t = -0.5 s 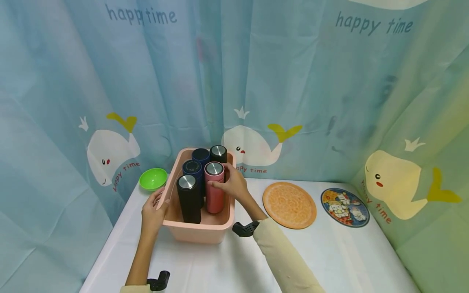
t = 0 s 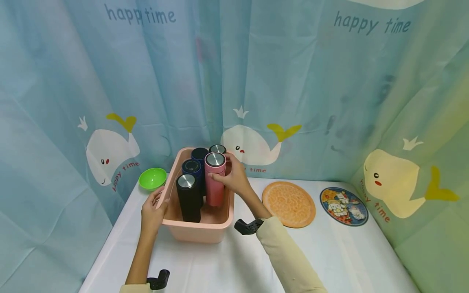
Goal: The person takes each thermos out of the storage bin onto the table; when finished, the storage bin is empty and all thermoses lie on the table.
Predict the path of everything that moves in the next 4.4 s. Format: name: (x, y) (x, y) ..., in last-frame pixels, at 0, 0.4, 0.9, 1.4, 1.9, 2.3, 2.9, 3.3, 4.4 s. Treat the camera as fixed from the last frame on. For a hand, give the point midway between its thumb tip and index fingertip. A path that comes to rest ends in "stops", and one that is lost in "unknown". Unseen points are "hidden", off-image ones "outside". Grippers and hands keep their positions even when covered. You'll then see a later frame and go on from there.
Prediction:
pink thermos: (215, 180) (214, 172) (225, 161) (248, 161) (256, 182) (255, 196) (253, 205) stops
right hand: (224, 166) (226, 157) (239, 143) (262, 143) (269, 167) (268, 183) (265, 194) stops

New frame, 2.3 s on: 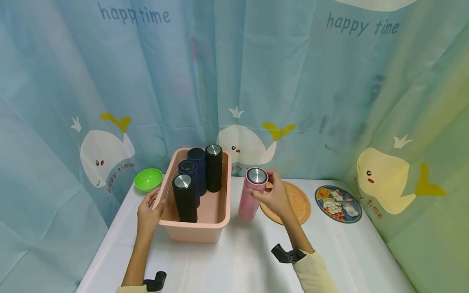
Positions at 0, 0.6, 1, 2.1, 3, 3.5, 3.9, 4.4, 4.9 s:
pink thermos: (251, 195) (249, 204) stops
right hand: (264, 182) (261, 193) (261, 194) (260, 191) (262, 184) (256, 171) (237, 167) (218, 176) (207, 183)

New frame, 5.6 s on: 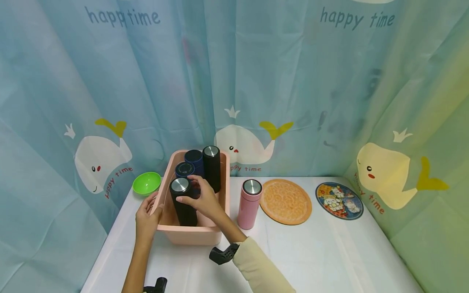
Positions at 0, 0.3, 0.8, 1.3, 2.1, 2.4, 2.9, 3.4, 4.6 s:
black thermos with silver top: (184, 203) (183, 203) (184, 203) (184, 204) (186, 206) (186, 206) (187, 205) (188, 204) (189, 191)
right hand: (193, 187) (192, 187) (192, 188) (191, 190) (191, 194) (191, 196) (193, 195) (194, 193) (195, 174)

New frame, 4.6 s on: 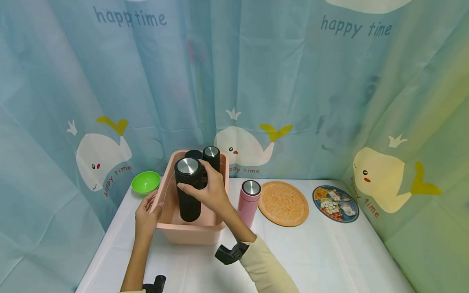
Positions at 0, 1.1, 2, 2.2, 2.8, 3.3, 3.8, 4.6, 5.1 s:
black thermos with silver top: (189, 190) (215, 179) (246, 189) (252, 191) (271, 197) (276, 201) (273, 205) (268, 208) (268, 209)
right hand: (196, 173) (224, 158) (259, 169) (267, 173) (287, 180) (291, 187) (285, 192) (280, 197) (281, 197)

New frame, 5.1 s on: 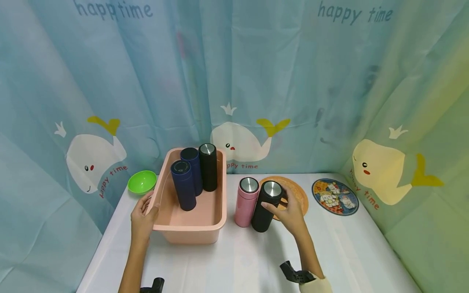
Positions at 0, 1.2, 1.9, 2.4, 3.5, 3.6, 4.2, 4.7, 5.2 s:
right hand: (279, 194) (280, 192) (281, 188) (277, 181) (234, 162) (228, 163) (207, 170) (198, 171) (192, 170)

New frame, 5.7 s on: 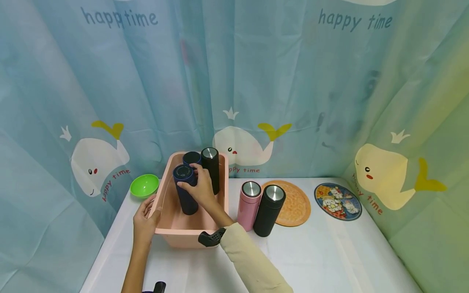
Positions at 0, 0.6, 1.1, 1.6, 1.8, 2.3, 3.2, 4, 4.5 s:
navy blue thermos: (186, 190) (187, 191) (187, 191) (187, 192) (188, 192) (188, 192) (189, 191) (189, 183) (189, 176)
right hand: (194, 174) (194, 175) (194, 177) (193, 179) (193, 179) (194, 180) (195, 176) (195, 166) (194, 157)

